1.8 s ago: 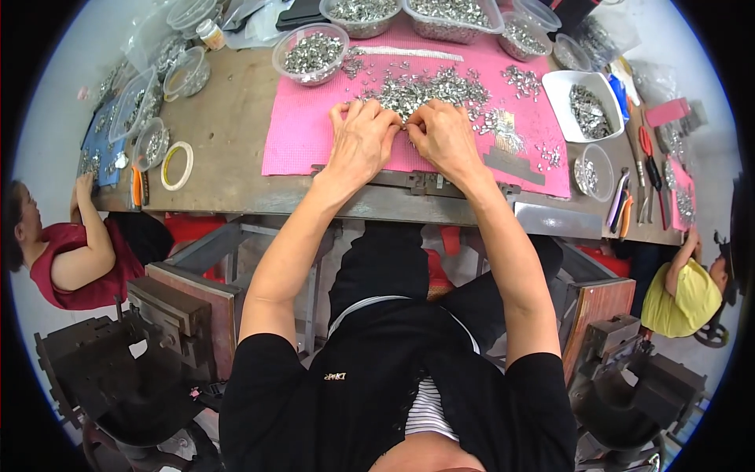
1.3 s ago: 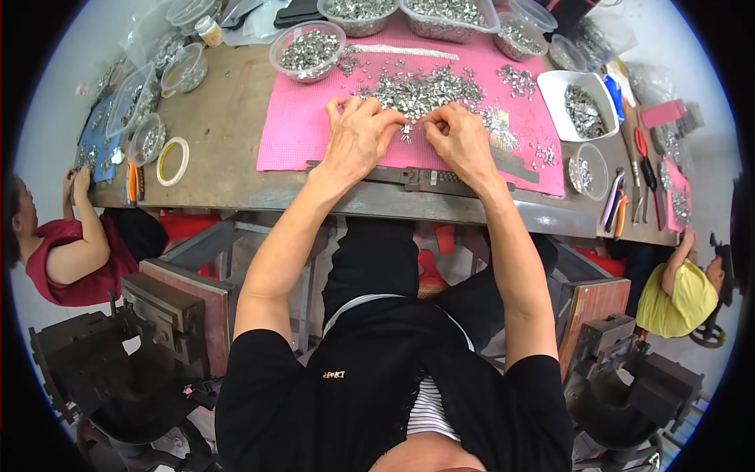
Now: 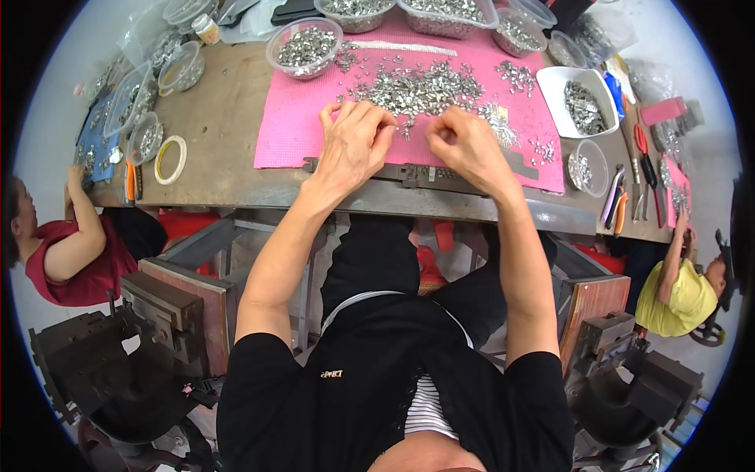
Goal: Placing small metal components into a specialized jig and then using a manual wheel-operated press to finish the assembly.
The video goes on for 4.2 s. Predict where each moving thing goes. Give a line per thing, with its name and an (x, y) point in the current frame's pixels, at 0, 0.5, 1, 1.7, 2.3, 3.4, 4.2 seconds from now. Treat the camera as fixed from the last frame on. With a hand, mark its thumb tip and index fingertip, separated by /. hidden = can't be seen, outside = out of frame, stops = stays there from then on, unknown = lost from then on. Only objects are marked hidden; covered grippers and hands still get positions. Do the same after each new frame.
left hand: (389, 130)/(388, 125) (418, 162)/(417, 157) (437, 177)/(437, 169) (395, 154)/(394, 128) (384, 131)/(384, 123) stops
right hand: (432, 135)/(435, 131) (444, 150)/(445, 146) (456, 177)/(461, 172) (462, 154)/(461, 145) (429, 119)/(429, 116) (461, 177)/(464, 171) (404, 115)/(405, 111)

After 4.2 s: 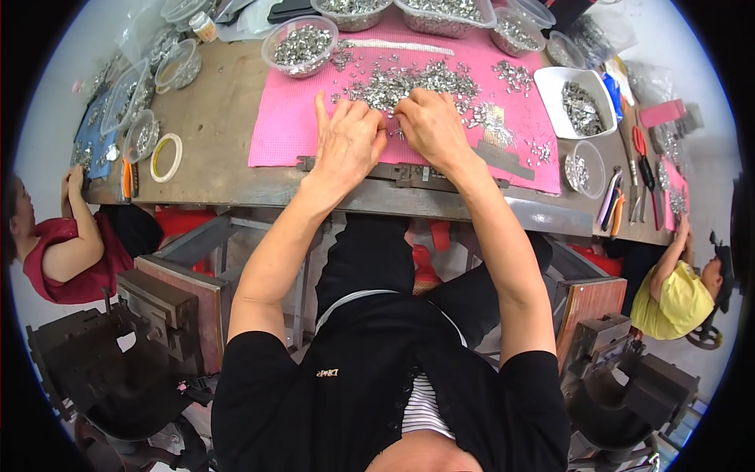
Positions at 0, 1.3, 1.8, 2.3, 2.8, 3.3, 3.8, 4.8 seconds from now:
slotted steel jig: (440, 178) (440, 178) (439, 178) (445, 179) (456, 182) (442, 184) (441, 190) (438, 179)
long flat metal slide strip: (373, 170) (373, 170) (373, 170) (373, 170) (373, 170) (333, 167) (332, 169) (343, 169)
left hand: (381, 131)/(379, 125) (414, 151)/(416, 145) (382, 116)/(377, 112) (421, 147)/(419, 144) (450, 179)/(452, 172) (399, 185)/(392, 170) (398, 192)/(393, 182) (437, 130)/(436, 102)
right hand: (399, 115)/(400, 111) (458, 147)/(460, 143) (464, 173)/(467, 168) (480, 173)/(481, 165) (485, 171)/(486, 164) (482, 200)/(493, 184) (480, 204)/(492, 194) (448, 124)/(449, 111)

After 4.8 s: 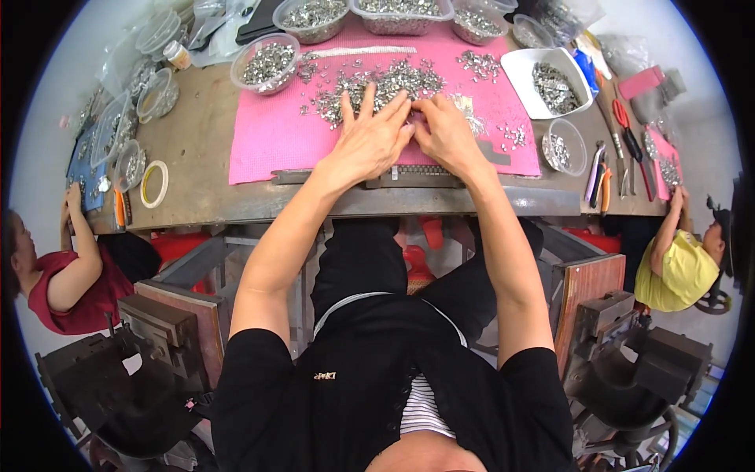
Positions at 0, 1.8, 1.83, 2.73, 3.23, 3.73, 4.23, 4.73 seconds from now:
left hand: (407, 129)/(404, 101) (391, 134)/(388, 130) (391, 135)/(387, 131) (400, 173)/(399, 163) (391, 156)/(388, 148) (394, 130)/(386, 124) (388, 121)/(384, 117) (392, 127)/(389, 122)
right hand: (418, 121)/(417, 108) (408, 131)/(410, 126) (410, 133)/(412, 127) (430, 158)/(427, 151) (426, 137)/(431, 134) (420, 153)/(422, 147) (424, 159)/(426, 156) (422, 128)/(421, 121)

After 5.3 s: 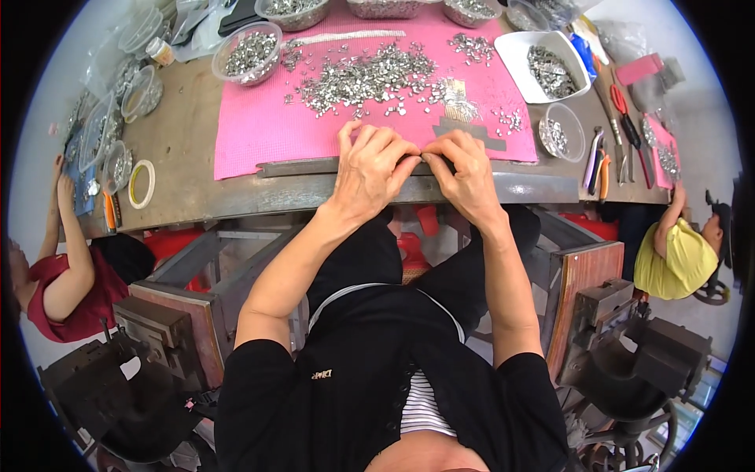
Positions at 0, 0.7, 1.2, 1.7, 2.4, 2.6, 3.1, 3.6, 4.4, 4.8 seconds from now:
slotted steel jig: (419, 166) (419, 166) (419, 166) (419, 166) (419, 166) (419, 166) (419, 166) (415, 164) (409, 165) (447, 165)
left hand: (412, 157)/(410, 151) (382, 114)/(376, 112) (383, 118)/(379, 114) (427, 161)/(424, 154) (420, 162)/(421, 151) (422, 162)/(422, 151) (419, 160)/(422, 148) (396, 158)/(396, 149) (283, 182)/(269, 161) (433, 174)/(439, 148)
right hand: (428, 156)/(428, 152) (431, 131)/(435, 126) (433, 154)/(431, 142) (424, 98)/(426, 95) (440, 134)/(436, 127) (433, 106)/(432, 99) (432, 106)/(435, 102) (448, 152)/(451, 148) (456, 144)/(457, 142) (475, 155)/(480, 146)

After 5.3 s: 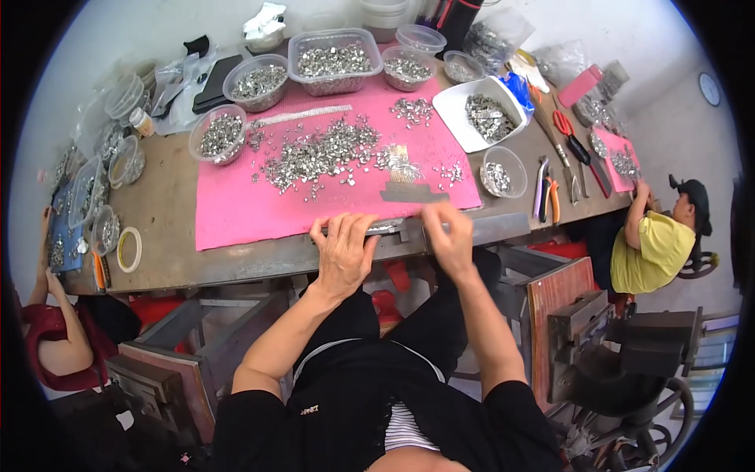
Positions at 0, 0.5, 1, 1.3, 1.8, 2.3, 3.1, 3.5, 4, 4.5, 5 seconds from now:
slotted steel jig: (382, 230) (376, 231) (379, 227) (375, 229) (374, 230) (363, 230) stops
left hand: (374, 240)/(378, 214) (377, 240)/(374, 208) (376, 236)/(373, 204) (377, 237)/(372, 204) (379, 240)/(376, 207) (363, 131)/(365, 121) (354, 127)/(353, 120) (367, 197)/(370, 193) (370, 197)/(367, 193) (374, 208)/(372, 205) (382, 222)/(382, 217)
right hand: (424, 207)/(421, 210) (408, 129)/(413, 129) (406, 217)/(409, 212) (400, 223)/(402, 216) (400, 238)/(397, 224) (388, 135)/(387, 131) (382, 141)/(385, 140) (383, 196)/(383, 191) (384, 199)/(385, 193) (406, 197)/(406, 192) (405, 196)/(405, 190)

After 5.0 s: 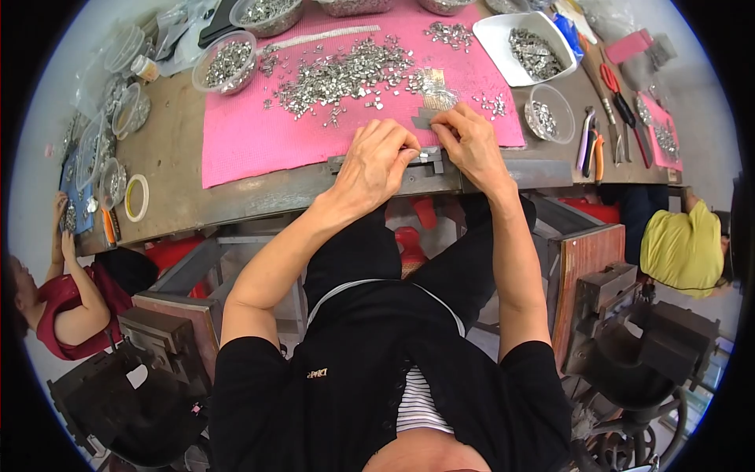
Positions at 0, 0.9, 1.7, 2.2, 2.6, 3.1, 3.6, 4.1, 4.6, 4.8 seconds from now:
slotted steel jig: (419, 158) (398, 160) stops
left hand: (410, 153)/(410, 148) (396, 169)/(401, 128) (394, 137)/(401, 114) (406, 57)/(401, 54) (402, 55)/(405, 53) (401, 74)/(414, 66) (398, 119)/(400, 112) (398, 123)/(396, 117) (387, 142)/(388, 137) (396, 149)/(397, 145)
right hand: (437, 126)/(437, 120) (419, 158)/(422, 151) (428, 159)/(425, 146) (442, 141)/(438, 136) (442, 143)/(437, 137) (445, 135)/(441, 130) (436, 100)/(435, 93) (424, 152)/(428, 148) (423, 156)/(423, 152) (428, 154)/(423, 144)

